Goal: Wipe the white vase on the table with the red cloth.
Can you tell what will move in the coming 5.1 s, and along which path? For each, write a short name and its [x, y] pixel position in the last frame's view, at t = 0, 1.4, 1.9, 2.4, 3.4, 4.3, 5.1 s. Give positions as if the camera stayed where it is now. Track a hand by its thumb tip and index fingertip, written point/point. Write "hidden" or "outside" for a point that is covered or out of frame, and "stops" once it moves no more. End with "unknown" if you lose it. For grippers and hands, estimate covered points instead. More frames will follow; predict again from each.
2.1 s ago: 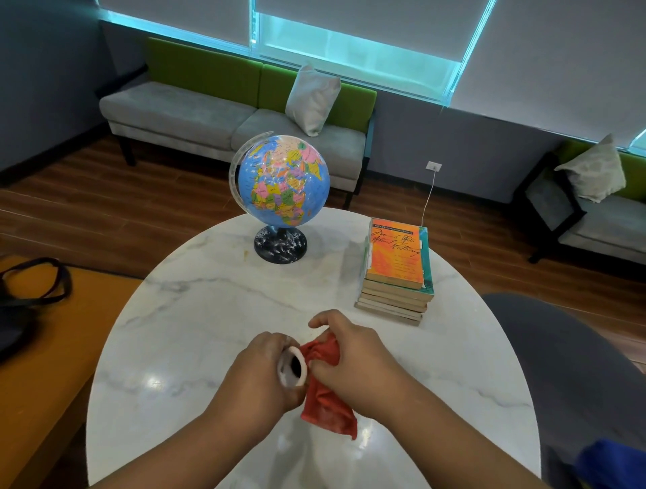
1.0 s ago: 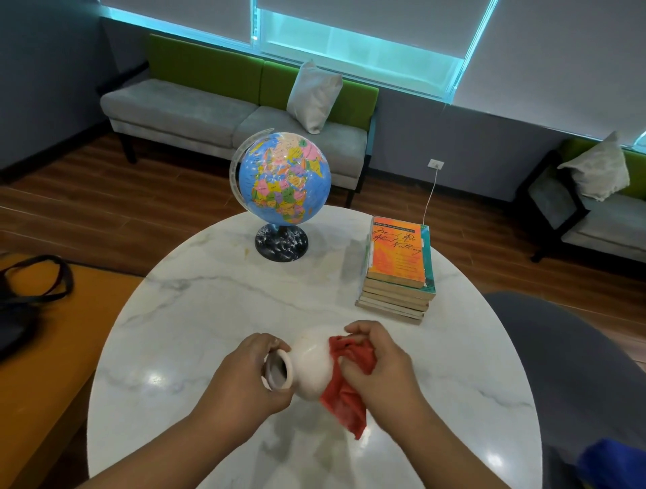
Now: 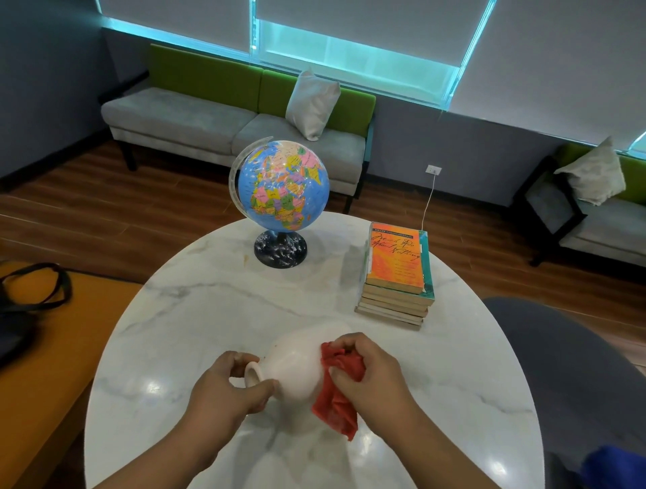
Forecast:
white vase: [300, 363] [306, 370] [315, 374] [317, 376] [340, 394] [342, 398] [328, 388]
red cloth: [336, 390] [328, 397] [341, 394] [335, 384] [337, 360] [331, 357] [362, 380]
left hand: [275, 389]/[263, 365] [301, 394]/[289, 362] [311, 386]/[303, 355] [322, 390]/[316, 355] [327, 390]/[322, 359] [318, 394]/[318, 361] [309, 394]/[307, 353]
right hand: [335, 370]/[329, 353] [320, 372]/[303, 360] [331, 360]/[316, 347] [326, 348]/[319, 337] [325, 325]/[324, 305] [323, 319]/[327, 300] [336, 349]/[338, 331]

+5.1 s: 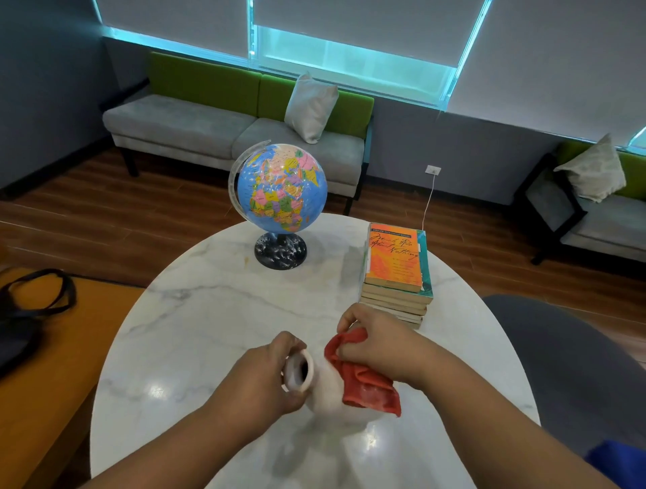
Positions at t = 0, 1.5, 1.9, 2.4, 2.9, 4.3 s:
white vase: [327, 385] [309, 354] [303, 346] [322, 337] [297, 377] [335, 394]
red cloth: [360, 377] [352, 381] [313, 388] [302, 382] [309, 355] [365, 332]
left hand: [309, 391]/[306, 351] [282, 373]/[281, 387] [280, 375]/[268, 392] [275, 383]/[268, 388] [297, 379]/[286, 367] [296, 419]/[303, 394]
right hand: [335, 346]/[336, 329] [351, 369]/[353, 333] [313, 377]/[306, 339] [300, 394]/[288, 365] [295, 368]/[303, 321] [354, 336]/[367, 304]

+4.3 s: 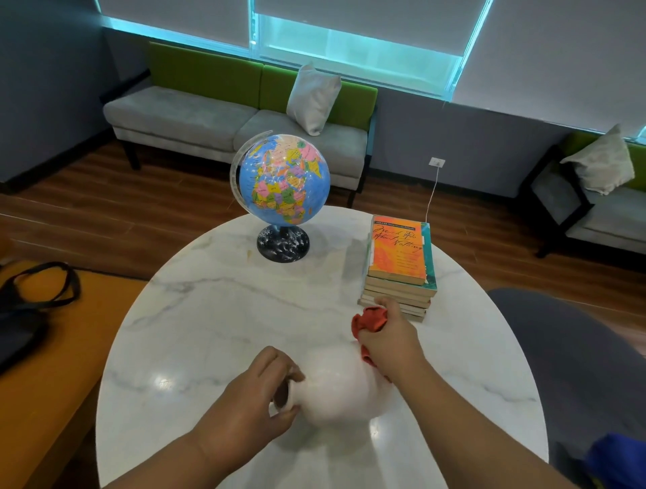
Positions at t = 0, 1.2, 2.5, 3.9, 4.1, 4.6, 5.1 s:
white vase: [338, 386] [318, 367] [321, 369] [325, 367] [324, 367] [328, 365] [337, 369]
red cloth: [368, 325] [364, 336] [333, 317] [298, 347] [308, 331] [303, 359] [315, 400]
left hand: [299, 410]/[306, 386] [292, 374]/[277, 390] [325, 354]/[308, 332] [296, 356]/[319, 320] [301, 327]/[326, 300] [309, 358]/[306, 350] [317, 384]/[331, 371]
right hand: [358, 328]/[371, 297] [351, 337]/[360, 310] [320, 322]/[325, 294] [325, 366]/[327, 318] [327, 370]/[332, 311] [326, 366]/[333, 314] [341, 375]/[345, 332]

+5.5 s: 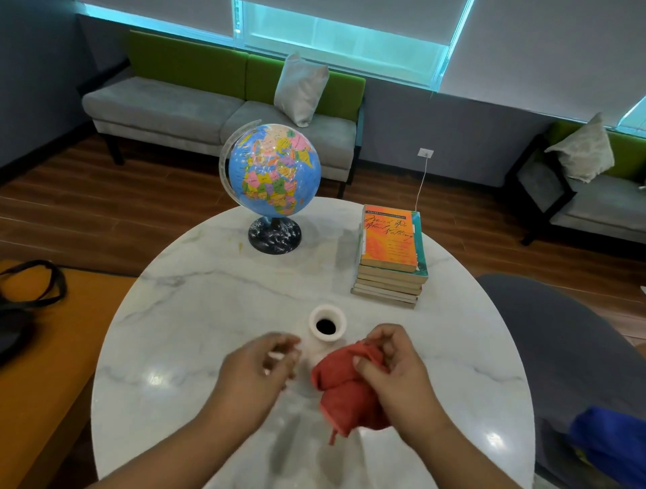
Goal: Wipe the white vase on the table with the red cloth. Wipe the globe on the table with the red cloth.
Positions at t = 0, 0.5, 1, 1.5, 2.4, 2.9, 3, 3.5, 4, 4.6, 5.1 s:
white vase: [320, 348] [323, 350] [327, 355] [330, 355] [328, 338] [329, 253] [333, 246] [344, 231] [339, 226] stops
red cloth: [349, 388] [356, 339] [351, 323] [359, 389] [395, 324] [399, 287] [398, 280] [397, 278] [398, 277] [397, 283] [393, 301]
globe on a black stand: [274, 171] [274, 171] [274, 171] [274, 171] [274, 171] [274, 171] [274, 171] [274, 171] [274, 171] [276, 175] [262, 210]
left hand: [295, 353]/[303, 343] [321, 349]/[321, 309] [325, 343]/[324, 303] [324, 347]/[327, 310] [334, 315]/[335, 294] [332, 235]/[327, 217] [337, 226]/[332, 208] [338, 213]/[338, 211] [354, 180]/[361, 157] [241, 136]/[245, 121] [235, 159]/[237, 157]
right hand: [353, 365]/[361, 344] [350, 314]/[346, 304] [330, 294]/[323, 291] [367, 362]/[353, 354] [396, 292]/[391, 283] [400, 256]/[397, 248] [399, 251]/[397, 243] [396, 252]/[394, 244] [400, 249]/[398, 241] [399, 250]/[397, 243] [394, 266]/[389, 259]

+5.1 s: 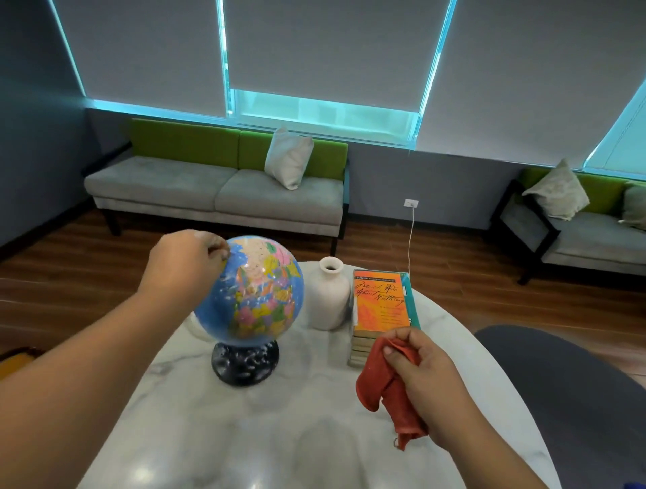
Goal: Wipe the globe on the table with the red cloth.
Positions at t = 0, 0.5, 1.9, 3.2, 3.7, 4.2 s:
red cloth: [388, 386] [390, 387] [385, 399] [367, 426] [354, 421] [361, 416]
globe on a black stand: [249, 292] [271, 408] [278, 443] [279, 450] stops
left hand: [221, 248]/[223, 245] [225, 367]/[234, 354] [232, 405]/[224, 414] [232, 410]/[228, 425] [229, 413]/[225, 426] [232, 413]/[230, 429]
right hand: [385, 346]/[379, 339] [388, 336]/[385, 325] [384, 347]/[383, 345] [344, 389]/[338, 376] [330, 397]/[314, 378] [337, 400]/[323, 382]

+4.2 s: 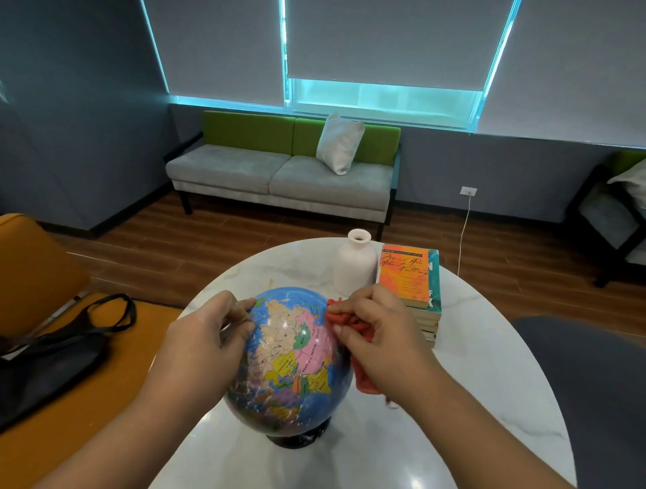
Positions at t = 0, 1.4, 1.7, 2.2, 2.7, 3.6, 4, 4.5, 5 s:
red cloth: [352, 341] [337, 329] [278, 319] [333, 337] [304, 345] [354, 383] [344, 378] [337, 375] [328, 367]
right hand: [334, 327]/[323, 310] [313, 303]/[299, 297] [259, 316]/[246, 303] [311, 319]/[297, 312] [298, 355]/[276, 330] [342, 371]/[339, 347] [334, 374]/[329, 353] [327, 372]/[317, 353] [328, 379]/[314, 357]

